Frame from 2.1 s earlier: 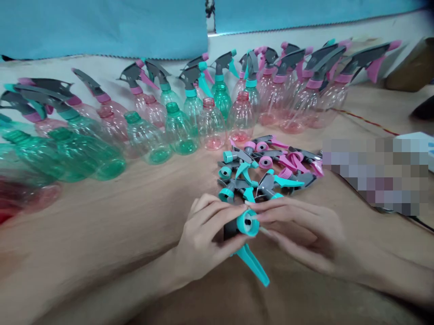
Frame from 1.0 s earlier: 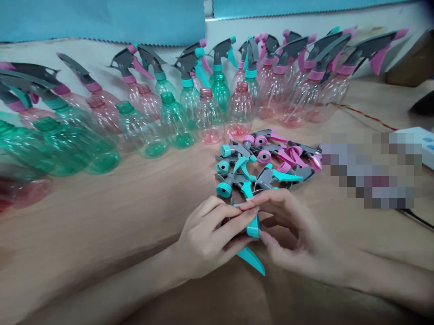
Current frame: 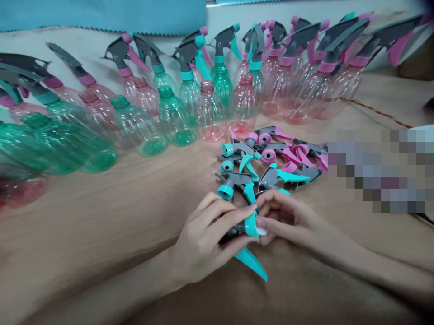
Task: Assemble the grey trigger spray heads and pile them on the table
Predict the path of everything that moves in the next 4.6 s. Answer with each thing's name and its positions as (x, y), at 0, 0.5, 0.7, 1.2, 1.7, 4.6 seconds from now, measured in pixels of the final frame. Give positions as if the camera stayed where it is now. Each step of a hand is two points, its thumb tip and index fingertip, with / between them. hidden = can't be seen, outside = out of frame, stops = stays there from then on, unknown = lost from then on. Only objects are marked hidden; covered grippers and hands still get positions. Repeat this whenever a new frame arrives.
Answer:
grey and teal spray head: (243, 233) (246, 231) (251, 236) (257, 246) (257, 250) (235, 228)
white ring gasket: (261, 230) (269, 211) (268, 227) (257, 236) (255, 236) (239, 211)
left hand: (252, 236)/(257, 211) (253, 236)/(249, 204) (257, 244)/(254, 209) (260, 254)/(258, 218) (258, 249)/(260, 219) (247, 228)/(237, 208)
right hand: (256, 223)/(254, 214) (272, 215)/(270, 221) (273, 232)/(277, 233) (267, 230)/(274, 222) (271, 247)/(262, 241) unknown

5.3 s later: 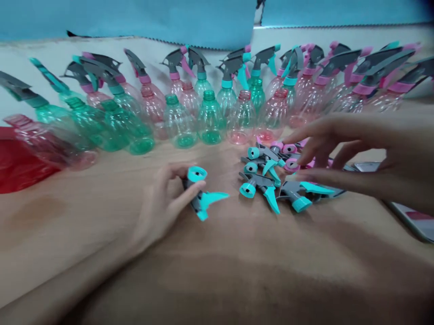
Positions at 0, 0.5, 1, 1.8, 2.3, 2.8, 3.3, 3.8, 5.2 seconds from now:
grey and teal spray head: (197, 191) (164, 210) (139, 234) (171, 176) (152, 179) stops
grey and teal spray head: (293, 191) (293, 191) (293, 191) (293, 191) (293, 191) (293, 191) (304, 203) (240, 209) (239, 211)
white ring gasket: (197, 173) (161, 208) (147, 230) hidden hidden hidden hidden hidden hidden
left hand: (201, 185)/(193, 170) (166, 218)/(159, 193) (156, 239)/(148, 215) (189, 174)/(187, 165) (306, 204)/(310, 203) (290, 201)/(302, 192) (318, 215)/(319, 199) (261, 223)/(257, 205) (251, 215)/(251, 211)
right hand: (299, 171)/(290, 149) (247, 207)/(239, 206) (161, 233)/(164, 228) (325, 178)/(319, 172) unknown

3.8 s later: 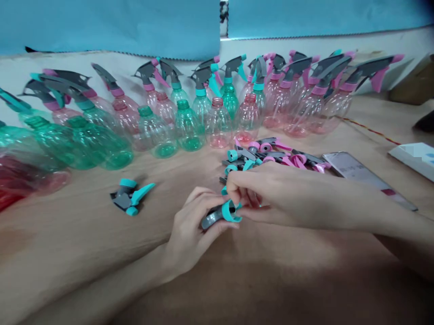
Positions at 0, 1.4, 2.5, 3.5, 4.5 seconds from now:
left hand: (239, 226)/(234, 208) (231, 219)/(230, 215) (229, 218)/(228, 211) (230, 216)/(229, 202) (234, 220)/(228, 199)
right hand: (242, 211)/(247, 209) (244, 218)/(243, 213) (242, 223)/(241, 214) (244, 207)/(241, 206) (241, 196)/(245, 201)

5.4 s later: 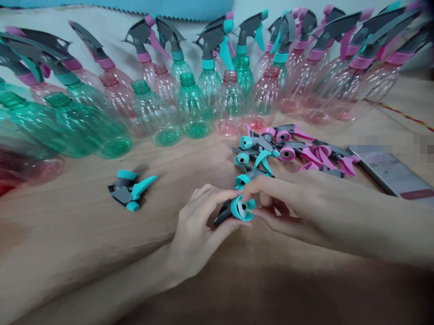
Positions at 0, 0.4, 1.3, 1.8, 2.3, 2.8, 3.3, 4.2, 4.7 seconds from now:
grey and teal spray head: (231, 210) (232, 214) (230, 205) (151, 190) (98, 199) (105, 211) stops
grey and teal spray head: (252, 177) (252, 177) (252, 177) (252, 177) (252, 177) (260, 188) (233, 217) (238, 235) (242, 233)
white ring gasket: (243, 208) (242, 206) (239, 204) (153, 188) hidden hidden hidden hidden hidden
white ring gasket: hidden hidden hidden (243, 188) (243, 188) (247, 188) (239, 200) (246, 224) (249, 224)
left hand: (249, 222)/(242, 202) (248, 221)/(244, 208) (244, 216)/(242, 199) (166, 197)/(155, 174) (157, 205)/(153, 185) (232, 207)/(236, 192) (243, 217)/(235, 189) (248, 236)/(245, 207) (248, 240)/(248, 205)
right hand: (260, 211)/(247, 209) (254, 219)/(250, 221) (259, 208)/(261, 212) (262, 213)/(257, 196) unknown

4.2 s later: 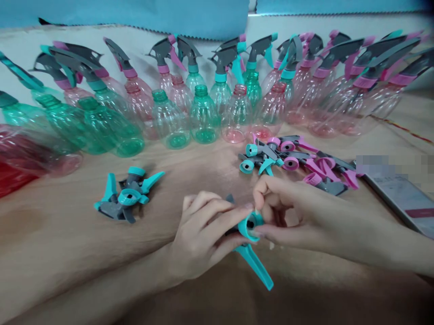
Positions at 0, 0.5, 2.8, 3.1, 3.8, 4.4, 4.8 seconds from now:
grey and teal spray head: (243, 231) (245, 231) (244, 226) (237, 221) (235, 216) stops
white ring gasket: (250, 224) (252, 224) (258, 217) (257, 207) (246, 210) stops
left hand: (251, 236)/(249, 209) (250, 240)/(252, 208) (254, 231)/(251, 208) (250, 228)/(249, 200) (247, 224)/(245, 198) (250, 228)/(248, 201) (250, 229)/(248, 202)
right hand: (255, 232)/(264, 221) (259, 238)/(254, 210) (269, 245)/(250, 240) (264, 209)/(253, 213) (261, 203)/(257, 204) (261, 210)/(256, 217) (258, 217)/(255, 218)

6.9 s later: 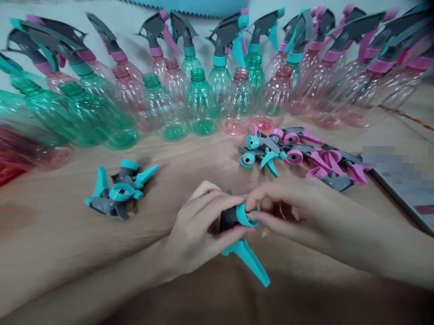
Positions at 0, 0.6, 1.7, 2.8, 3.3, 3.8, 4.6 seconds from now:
grey and teal spray head: (235, 221) (180, 173) (156, 194) stops
grey and pink spray head: (332, 179) hidden (334, 188) (282, 242) (246, 214) (241, 212) (248, 212)
left hand: (252, 229)/(249, 203) (180, 188)/(168, 170) (238, 212)/(247, 207) (254, 214)/(267, 215) (256, 240)/(247, 200) (246, 225)/(247, 209) (241, 221)/(240, 225)
right hand: (256, 216)/(252, 222) (264, 242)/(245, 221) (311, 169)/(309, 157) (272, 258)/(251, 242) (244, 228)/(255, 220) (253, 218)/(244, 219) (264, 236)/(241, 220)

